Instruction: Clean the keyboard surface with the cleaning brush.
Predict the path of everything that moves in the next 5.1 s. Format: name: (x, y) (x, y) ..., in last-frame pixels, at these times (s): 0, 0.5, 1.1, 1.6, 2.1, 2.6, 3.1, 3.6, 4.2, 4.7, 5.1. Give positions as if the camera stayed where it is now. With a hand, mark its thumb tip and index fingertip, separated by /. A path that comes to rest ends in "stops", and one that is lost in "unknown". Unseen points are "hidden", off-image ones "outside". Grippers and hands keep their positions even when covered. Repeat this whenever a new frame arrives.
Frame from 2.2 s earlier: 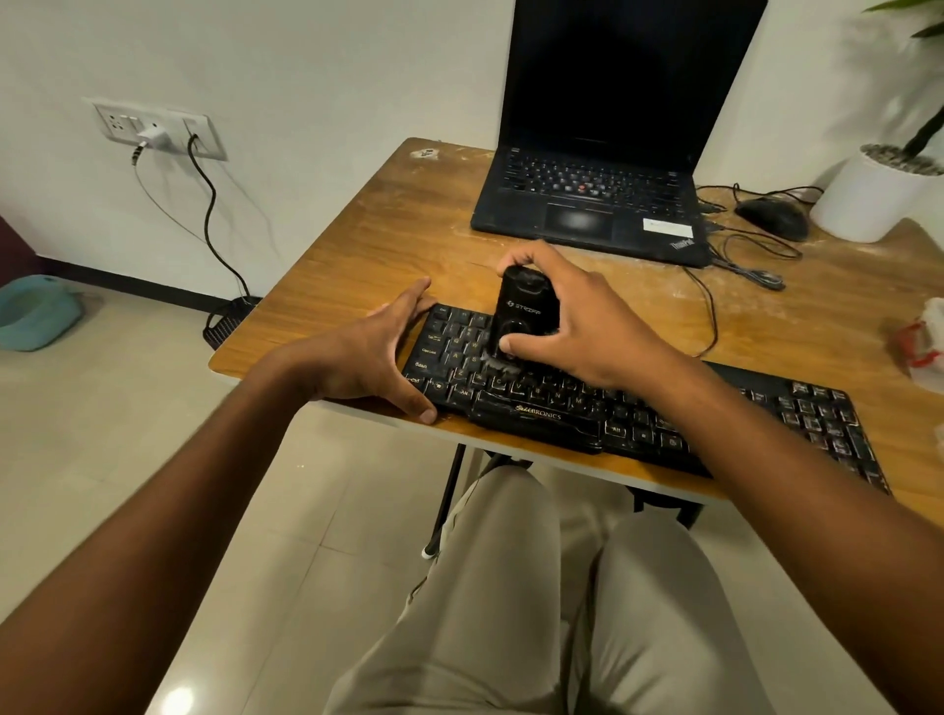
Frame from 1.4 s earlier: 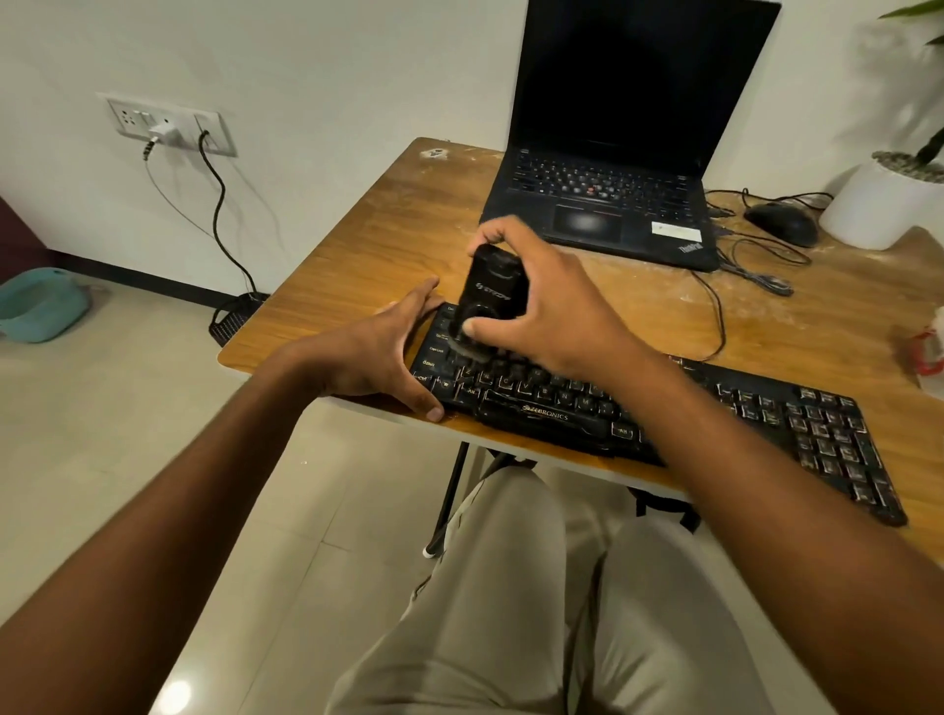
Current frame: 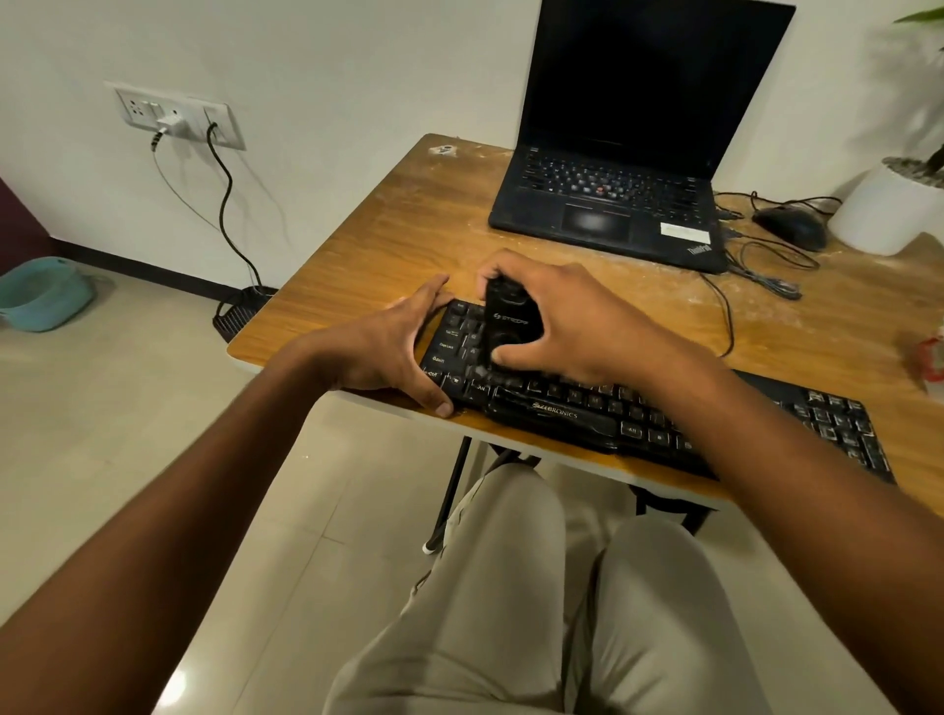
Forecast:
black cleaning brush: (510, 321) (490, 316) (518, 326) (495, 321) (494, 307) (521, 304) (538, 286) (497, 294) (449, 321) (433, 323) (459, 311)
left hand: (446, 419)/(454, 276) (447, 421)/(460, 279) (445, 419)/(452, 277) (447, 419)/(454, 277) (447, 421)/(457, 278) (449, 418)/(453, 275) (447, 418)/(453, 277) (447, 420)/(454, 278) (421, 410)/(458, 312) (418, 410)/(457, 334) (426, 411)/(455, 298)
right hand: (493, 354)/(480, 293) (469, 351)/(467, 284) (501, 361)/(487, 297) (470, 351)/(479, 289) (475, 343)/(475, 275) (505, 344)/(491, 273) (520, 319)/(515, 254) (480, 325)/(474, 262) (430, 353)/(423, 284) (411, 357)/(407, 286) (439, 350)/(425, 276)

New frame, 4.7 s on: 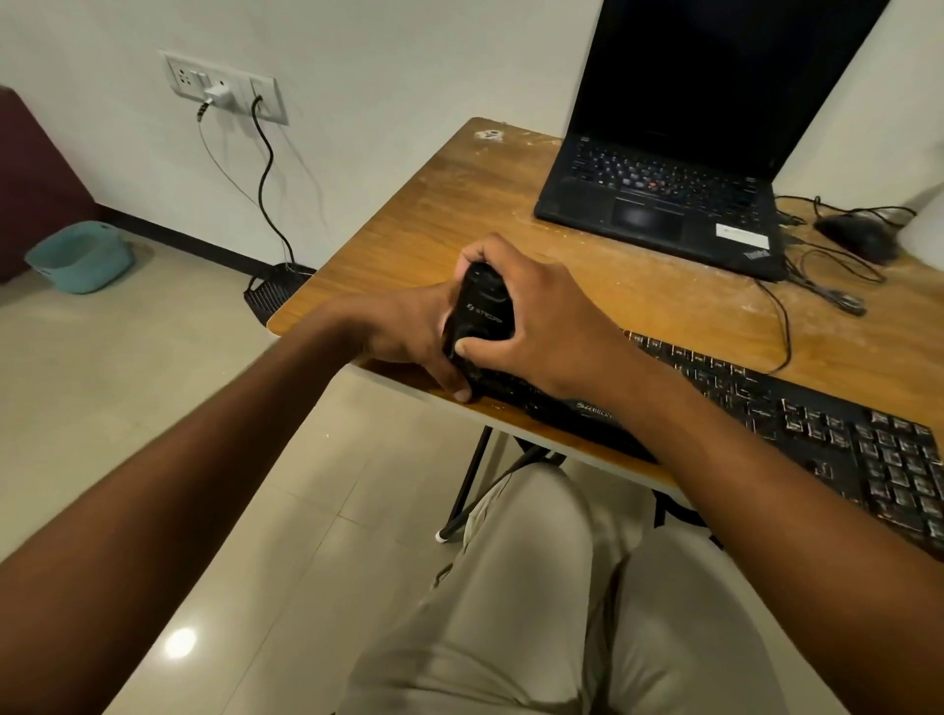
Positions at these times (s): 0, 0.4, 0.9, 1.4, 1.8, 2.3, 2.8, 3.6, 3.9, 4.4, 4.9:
black cleaning brush: (482, 313) (513, 302) (557, 319) (592, 327) (565, 344) (528, 327) (515, 325) (541, 289) (513, 308) (513, 323) (531, 285)
left hand: (455, 401)/(499, 325) (464, 402)/(499, 288) (464, 405)/(500, 268) (460, 401)/(498, 268) (462, 405)/(502, 272) (464, 406)/(506, 282) (466, 405)/(507, 288) (463, 404)/(502, 270) (460, 397)/(502, 296) (461, 400)/(508, 287) (462, 401)/(503, 276)
right hand: (457, 347)/(459, 272) (487, 342)/(481, 262) (537, 353)/(523, 280) (569, 364)/(555, 293) (544, 379)/(528, 312) (503, 360)/(499, 290) (491, 355)/(490, 284) (517, 315)/(532, 251) (485, 341)/(484, 270) (492, 350)/(491, 281) (511, 317)/(511, 243)

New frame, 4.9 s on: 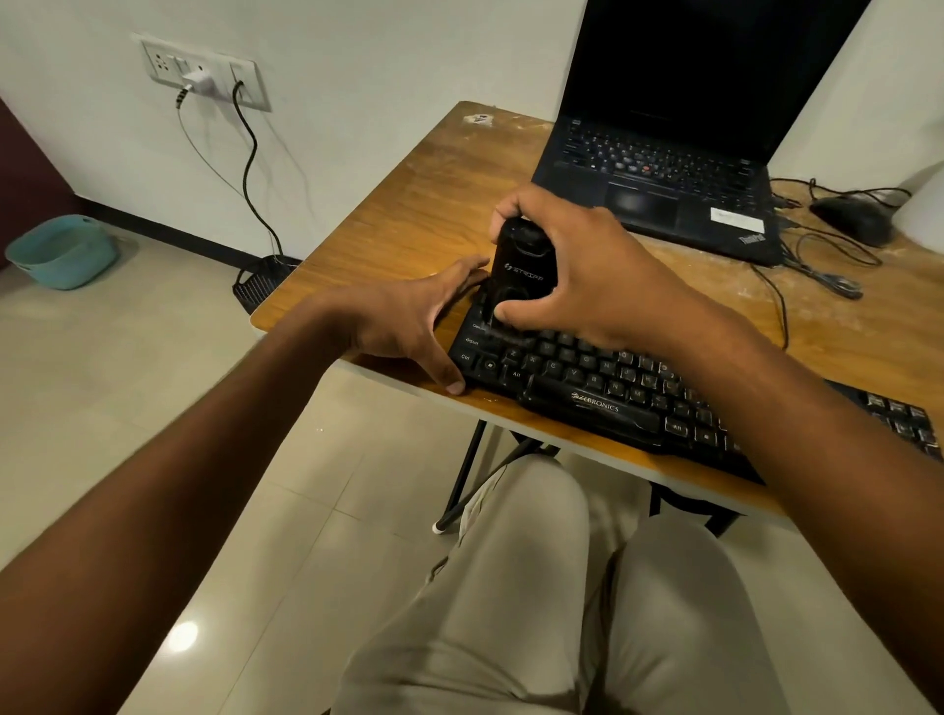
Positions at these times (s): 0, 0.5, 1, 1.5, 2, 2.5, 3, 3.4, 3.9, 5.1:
black cleaning brush: (521, 274) (531, 253) (544, 270) (548, 294) (558, 305) (583, 283) (580, 258) (568, 294) (567, 296) (520, 252)
right hand: (501, 308)/(499, 231) (510, 292)/(510, 220) (519, 311)/(523, 239) (521, 326)/(536, 262) (524, 322)/(549, 278) (548, 293)/(583, 250) (551, 275)/(581, 221) (534, 329)/(561, 269) (536, 341)/(552, 276) (498, 292)/(499, 238)

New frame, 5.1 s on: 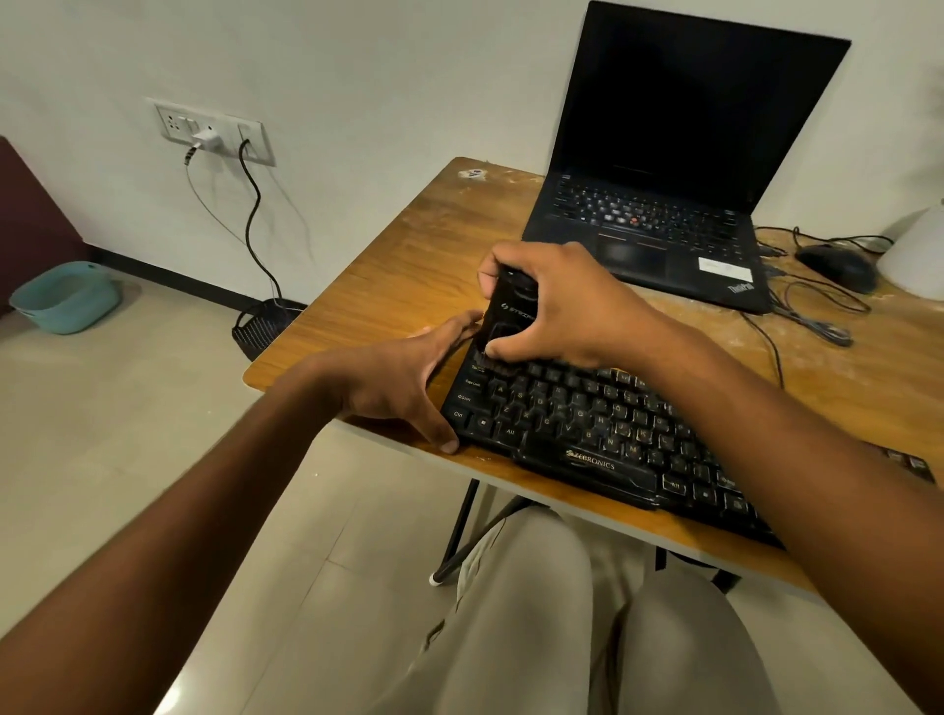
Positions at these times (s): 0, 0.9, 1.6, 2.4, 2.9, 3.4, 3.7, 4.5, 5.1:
black cleaning brush: (510, 311) (545, 311) (562, 310) (496, 334) (479, 378) (570, 284) (570, 346) (631, 328) (617, 321)
left hand: (452, 456)/(489, 316) (443, 455)/(488, 312) (443, 454)/(488, 313) (446, 452)/(488, 330) (449, 452)/(486, 370) (444, 457)/(484, 306) (441, 456)/(484, 309) (446, 459)/(485, 311) (504, 460)/(547, 311)
right hand: (490, 350)/(489, 298) (525, 357)/(525, 302) (542, 352)/(542, 299) (474, 375)/(470, 320) (461, 403)/(449, 358) (548, 316)/(553, 264) (546, 390)/(544, 334) (604, 365)/(608, 312) (593, 354)/(599, 299)

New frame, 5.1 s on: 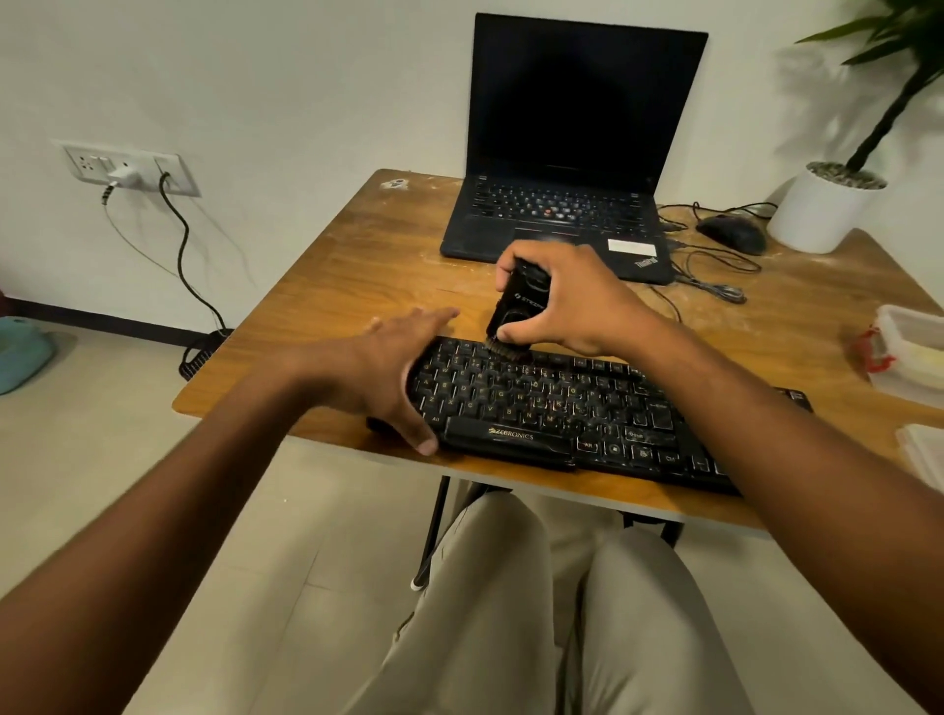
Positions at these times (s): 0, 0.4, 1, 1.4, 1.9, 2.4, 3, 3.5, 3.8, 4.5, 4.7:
black cleaning brush: (518, 305) (591, 313) (576, 313) (537, 300) (548, 316) (525, 329) (546, 324) (535, 324) (566, 314) (507, 327) (549, 343)
left hand: (433, 447)/(462, 304) (454, 452)/(482, 327) (436, 451)/(477, 327) (437, 453)/(477, 332) stops
right hand: (502, 338)/(499, 287) (576, 350)/(565, 302) (566, 350)/(552, 303) (525, 335)/(517, 289) (540, 355)/(527, 308) (511, 367)/(506, 317) (533, 366)/(533, 308) (520, 365)/(525, 305) (553, 352)/(545, 292) (490, 366)/(490, 305) (539, 386)/(525, 331)

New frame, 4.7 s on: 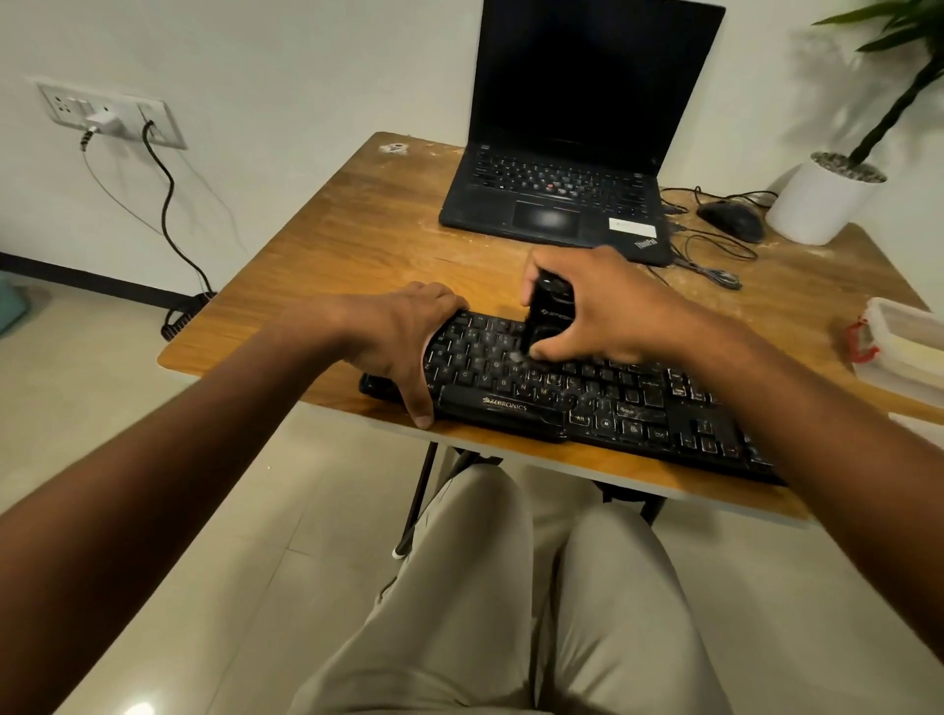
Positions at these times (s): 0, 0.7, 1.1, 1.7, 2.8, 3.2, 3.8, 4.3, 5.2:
black cleaning brush: (549, 314) (582, 316) (540, 323) (566, 340) (586, 339) (514, 325) (509, 337) (531, 311) (581, 354)
right hand: (535, 357)/(525, 301) (570, 359)/(556, 304) (527, 365)/(519, 309) (551, 382)/(541, 327) (571, 379)/(561, 323) (495, 363)/(499, 300) (492, 376)/(487, 317) (499, 354)/(518, 268) (560, 397)/(550, 339)

